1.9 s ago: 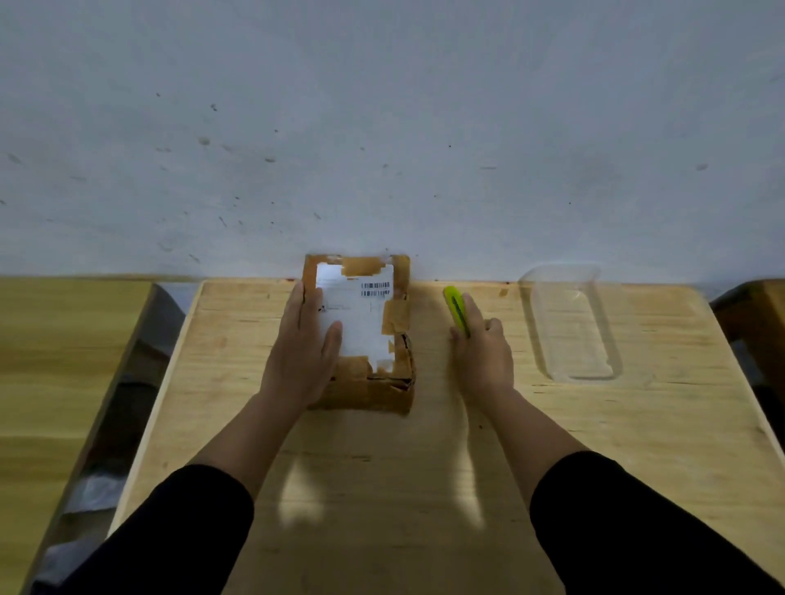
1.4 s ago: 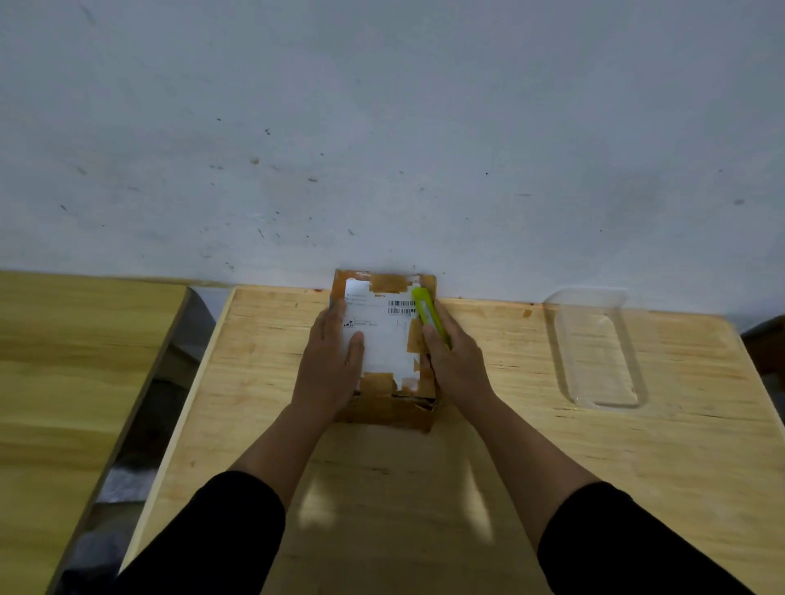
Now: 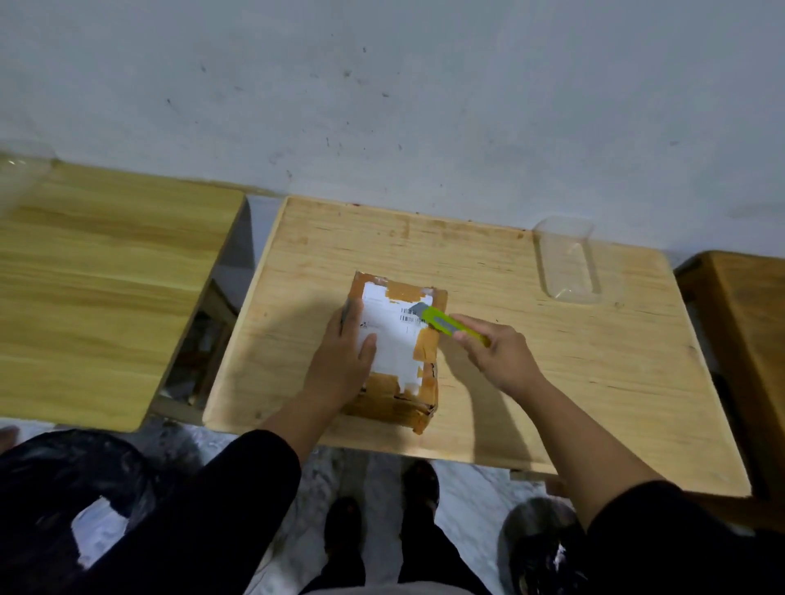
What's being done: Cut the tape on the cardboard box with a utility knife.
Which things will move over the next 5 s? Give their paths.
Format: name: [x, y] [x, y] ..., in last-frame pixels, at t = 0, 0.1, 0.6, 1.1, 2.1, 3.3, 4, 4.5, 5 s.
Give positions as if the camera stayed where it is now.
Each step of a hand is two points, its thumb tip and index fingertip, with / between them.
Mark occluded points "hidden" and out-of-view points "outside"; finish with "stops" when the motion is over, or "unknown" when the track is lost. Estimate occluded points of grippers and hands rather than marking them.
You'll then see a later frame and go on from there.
yellow-green utility knife: [449, 325] [451, 304] [424, 269] [425, 270] [471, 303] [447, 350] [402, 383] [391, 395] [448, 343]
left hand: [370, 330]/[354, 285] [373, 323]/[357, 273] [380, 302]/[357, 266] [380, 302]/[355, 266] [375, 307]/[354, 268] [366, 325]/[353, 283] [363, 324]/[349, 287] [362, 332]/[348, 295] [364, 334]/[348, 295]
right hand: [455, 331]/[449, 315] [454, 309]/[452, 294] [434, 267]/[417, 258] [433, 267]/[416, 258] [485, 311]/[474, 290] [457, 362]/[457, 337] [432, 401]/[404, 367] [430, 404]/[391, 383] [455, 358]/[459, 337]

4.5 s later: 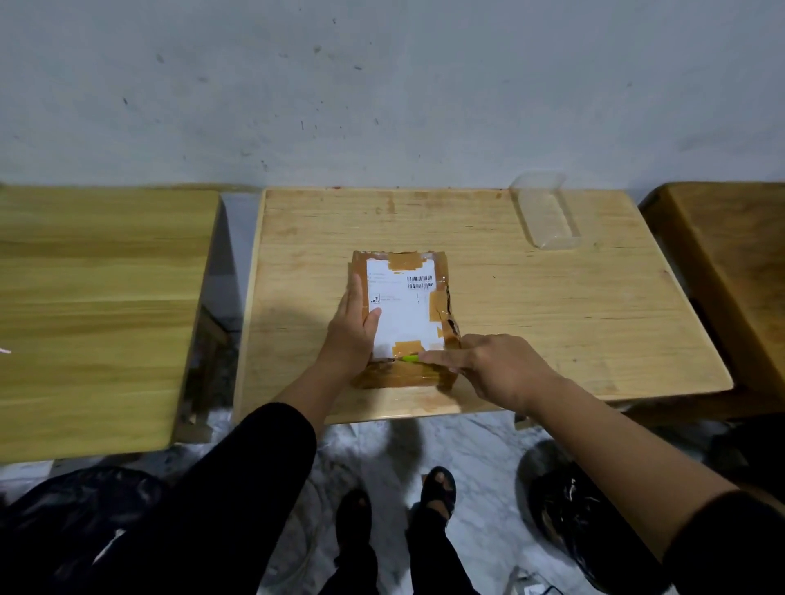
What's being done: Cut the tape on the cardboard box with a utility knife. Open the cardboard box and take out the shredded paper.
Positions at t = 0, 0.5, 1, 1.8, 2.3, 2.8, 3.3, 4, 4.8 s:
brown cardboard box with white label: [401, 315] [405, 315] [405, 316] [407, 315] [408, 315] [409, 307] [422, 298] [426, 288] [423, 281]
yellow-green utility knife: [420, 358] [463, 300] [460, 319] [474, 303] [468, 218] stops
left hand: [376, 307]/[354, 273] [378, 308]/[354, 274] [379, 308]/[356, 274] [377, 306]/[356, 270] [376, 308]/[351, 272] [378, 300]/[355, 263] [395, 311]/[364, 284] [385, 341]/[363, 302] [413, 337]/[406, 261]
right hand: [458, 359]/[418, 347] [474, 312]/[472, 293] [469, 336]/[459, 302] [489, 310]/[485, 294] [473, 231]/[479, 224] [443, 240]/[434, 236] [475, 319]/[485, 295] [492, 245]/[497, 219] [436, 333]/[421, 261]

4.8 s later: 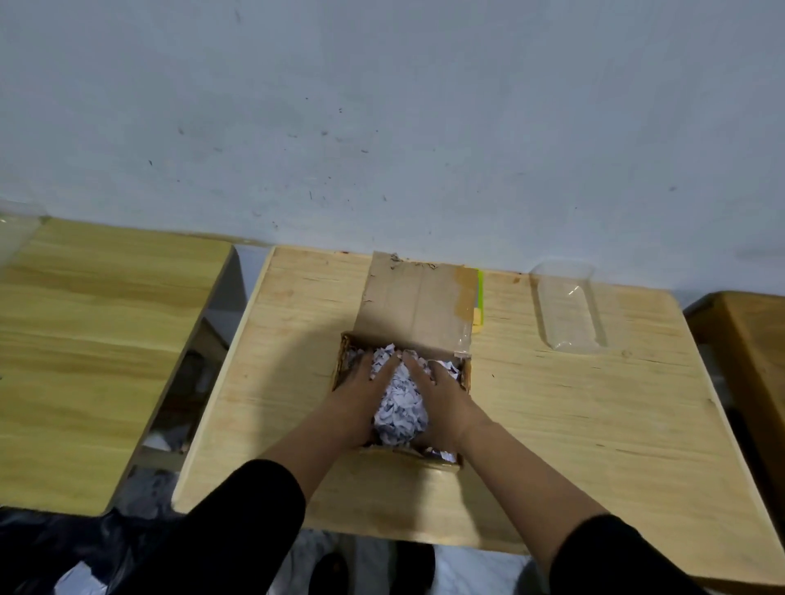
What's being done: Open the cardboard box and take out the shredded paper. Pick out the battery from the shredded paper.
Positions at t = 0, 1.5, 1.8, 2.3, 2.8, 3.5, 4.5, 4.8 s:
bunch of white shredded paper: [400, 399] [568, 343] [614, 399] [593, 426] stops
few white paper strips: hidden hidden [369, 388] [369, 388] [369, 388] [369, 388] [371, 396] [418, 385]
left hand: [388, 431]/[392, 347] [543, 362]/[562, 285] [608, 398]/[597, 356] [584, 441]/[568, 377] [561, 410]/[542, 355] [363, 422]/[329, 396] [357, 419]/[321, 378] [356, 418]/[329, 385]
right hand: [409, 436]/[406, 351] [551, 380]/[572, 288] [593, 426]/[603, 344] [591, 448]/[594, 378] [613, 406]/[620, 360] [405, 427]/[397, 367] [379, 388]/[375, 386] [435, 386]/[430, 388]

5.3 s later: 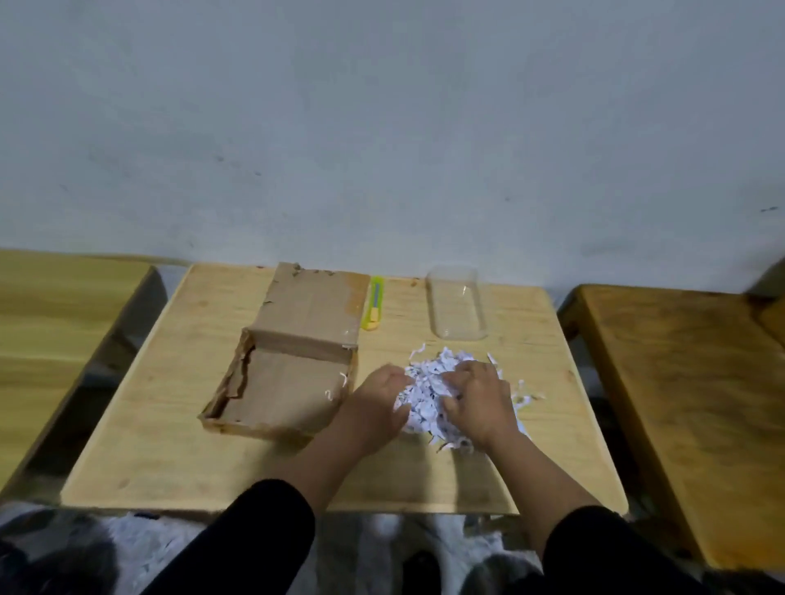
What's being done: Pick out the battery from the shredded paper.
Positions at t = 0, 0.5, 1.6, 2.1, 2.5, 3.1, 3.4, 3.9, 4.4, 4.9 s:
bunch of white shredded paper: [434, 395] [460, 386] [445, 395] [450, 380] [447, 381] [444, 389] stops
mint-green stapler-like item: hidden hidden hidden [455, 388] [455, 388] [455, 388] [459, 392] [476, 394] [531, 326] [507, 312]
left hand: [402, 406]/[405, 390] [423, 381]/[425, 353] [434, 375]/[429, 346] [447, 378]/[446, 367] [423, 372]/[428, 365] [426, 379]/[423, 378] [423, 394]/[426, 376] [423, 401]/[425, 378] [421, 402]/[420, 384] [429, 399]/[421, 390]
right hand: [439, 393]/[440, 373] [488, 369]/[485, 354] [462, 384]/[457, 367] [463, 395]/[450, 380] [473, 393]/[465, 378] [489, 405]/[483, 394] [471, 411]/[473, 383] [498, 414]/[502, 390] [539, 344]/[552, 337] [516, 321]/[524, 318]

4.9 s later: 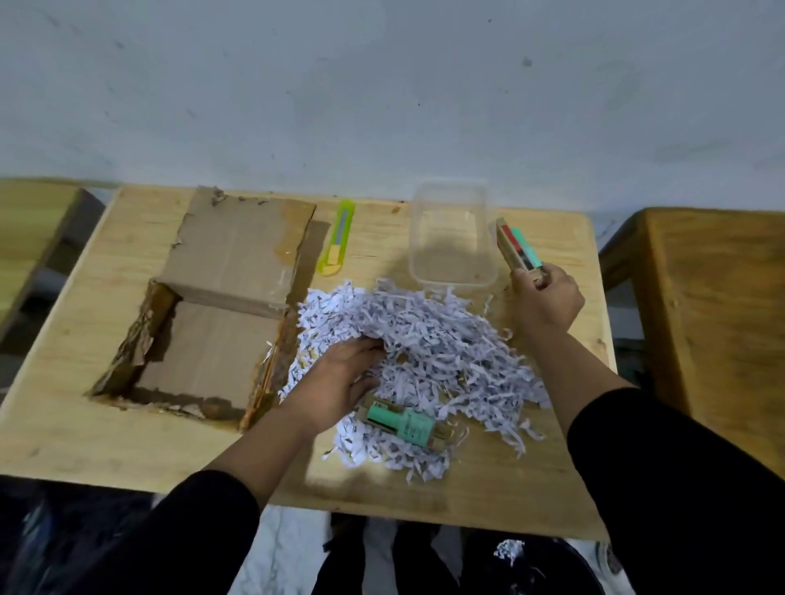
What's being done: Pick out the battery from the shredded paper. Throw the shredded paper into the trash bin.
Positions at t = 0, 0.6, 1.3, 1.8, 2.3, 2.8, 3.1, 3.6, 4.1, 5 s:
bunch of white shredded paper: [408, 362] [408, 362] [408, 362] [408, 362] [408, 362] [408, 362] [408, 362] [420, 393] [418, 386] [550, 454]
mint-green stapler-like item: [407, 424] [407, 424] [404, 424] [477, 380] [538, 318] [516, 274] [505, 274] stops
left hand: [383, 377]/[382, 358] [365, 370]/[381, 351] [355, 403]/[374, 371] [367, 388]/[382, 366] [391, 384]/[393, 362] [395, 381]/[398, 360] [379, 349]/[380, 316] [387, 441]/[384, 349] [401, 436]/[422, 349] [512, 456]/[578, 412]
right hand: [527, 267]/[542, 262] [499, 358]/[511, 340] [424, 449]/[433, 413] [500, 417]/[517, 388] [547, 335]/[567, 326] [522, 284]/[545, 279] [541, 302]/[540, 297] [498, 392]/[504, 365] [412, 419]/[443, 338] [562, 485]/[599, 419]

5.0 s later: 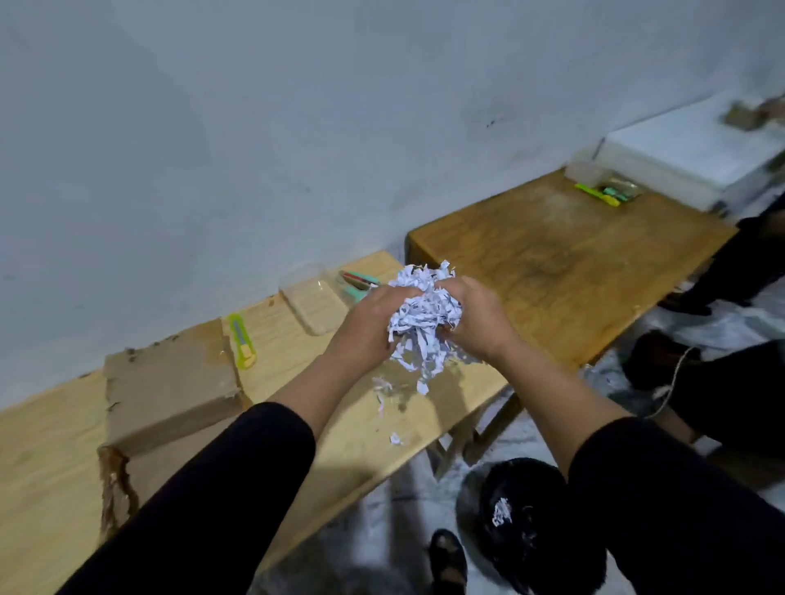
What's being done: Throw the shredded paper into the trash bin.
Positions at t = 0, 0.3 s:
bunch of white shredded paper: [423, 319] [554, 357]
left hand: [408, 321]/[420, 297] [532, 361]/[548, 336]
right hand: [436, 329]/[429, 296] [564, 372]/[565, 333]

